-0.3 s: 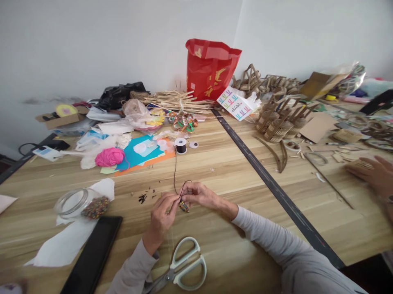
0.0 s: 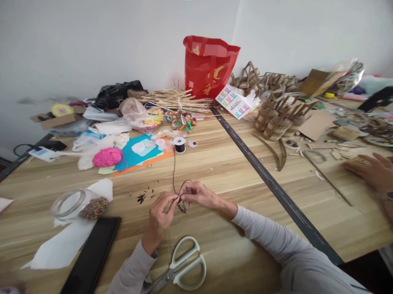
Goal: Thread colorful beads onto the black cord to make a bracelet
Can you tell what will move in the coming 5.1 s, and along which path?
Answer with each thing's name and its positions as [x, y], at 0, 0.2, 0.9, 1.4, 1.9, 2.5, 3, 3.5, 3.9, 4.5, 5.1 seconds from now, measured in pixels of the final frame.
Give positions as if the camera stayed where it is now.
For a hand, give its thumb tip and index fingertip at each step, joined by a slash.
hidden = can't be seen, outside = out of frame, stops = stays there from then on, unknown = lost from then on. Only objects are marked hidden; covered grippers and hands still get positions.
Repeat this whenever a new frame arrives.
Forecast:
left hand: [177, 198]/[180, 200] [178, 198]/[179, 200] [177, 197]/[178, 200] [177, 196]/[179, 198] [182, 195]/[182, 199] [183, 197]/[184, 202] [187, 201]/[186, 201] [187, 202]/[186, 203] [186, 202]/[186, 201] [185, 201]/[185, 203] [183, 199]/[183, 204]
right hand: [180, 198]/[180, 197] [180, 198]/[181, 198] [186, 198]/[186, 197] [184, 199]/[184, 202] [188, 199]/[188, 203] [192, 204]/[196, 208] stops

